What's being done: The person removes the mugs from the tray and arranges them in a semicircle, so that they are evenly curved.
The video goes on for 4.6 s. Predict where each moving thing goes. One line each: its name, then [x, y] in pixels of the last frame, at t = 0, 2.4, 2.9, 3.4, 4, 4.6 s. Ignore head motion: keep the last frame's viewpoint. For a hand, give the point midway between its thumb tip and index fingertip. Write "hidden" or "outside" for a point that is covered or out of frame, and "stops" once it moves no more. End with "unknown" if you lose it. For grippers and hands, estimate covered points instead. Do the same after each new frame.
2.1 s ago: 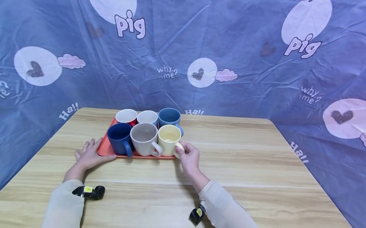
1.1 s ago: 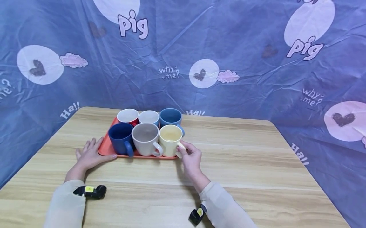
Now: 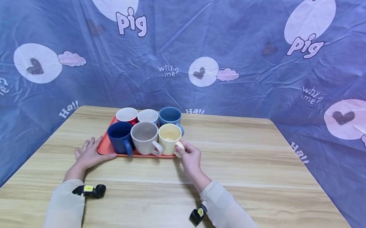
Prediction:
pale yellow mug: [170, 139] [215, 130] [230, 128] [235, 127] [237, 126] [237, 124]
right hand: [181, 145] [231, 134] [244, 132] [247, 128] stops

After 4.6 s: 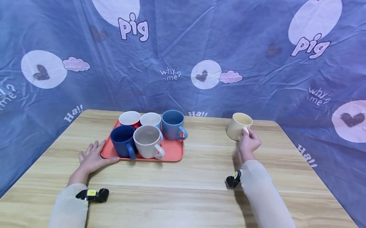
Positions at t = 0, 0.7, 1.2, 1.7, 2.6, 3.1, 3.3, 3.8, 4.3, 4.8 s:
right hand: [250, 129] [249, 128] [254, 120] [241, 110] [185, 129] [164, 145] [160, 148] stops

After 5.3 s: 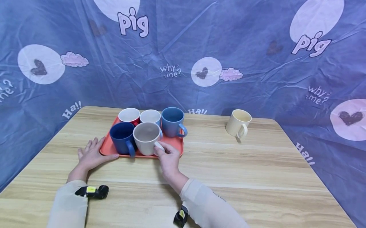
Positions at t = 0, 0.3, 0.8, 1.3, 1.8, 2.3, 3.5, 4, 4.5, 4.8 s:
grey mug: [147, 138] [146, 139] [149, 138] [154, 134] [171, 126] [197, 111] [272, 98] [282, 106] [274, 117] [269, 123]
right hand: [159, 145] [159, 146] [162, 144] [170, 140] [187, 132] [214, 116] [288, 103] [296, 112] [290, 123] [285, 128]

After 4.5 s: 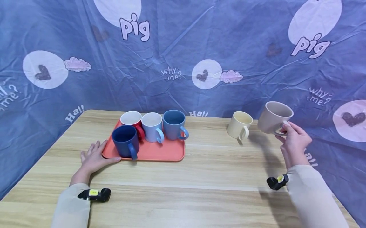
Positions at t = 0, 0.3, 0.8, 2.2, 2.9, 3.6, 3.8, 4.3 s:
grey mug: [275, 118] [270, 124] [266, 128] [263, 129] stops
right hand: [292, 124] [286, 129] [281, 133] [276, 134] [282, 131] [276, 110] [263, 104] [224, 101]

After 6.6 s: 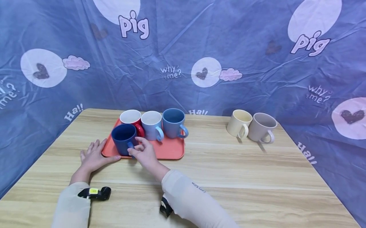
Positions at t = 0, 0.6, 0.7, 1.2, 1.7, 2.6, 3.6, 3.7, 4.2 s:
dark navy blue mug: [125, 139] [126, 139] [126, 139] [129, 139] [129, 139] [130, 134] [172, 107] [183, 105] [206, 108]
right hand: [132, 144] [135, 144] [136, 143] [139, 142] [140, 142] [144, 135] [188, 110] [199, 108] [221, 111]

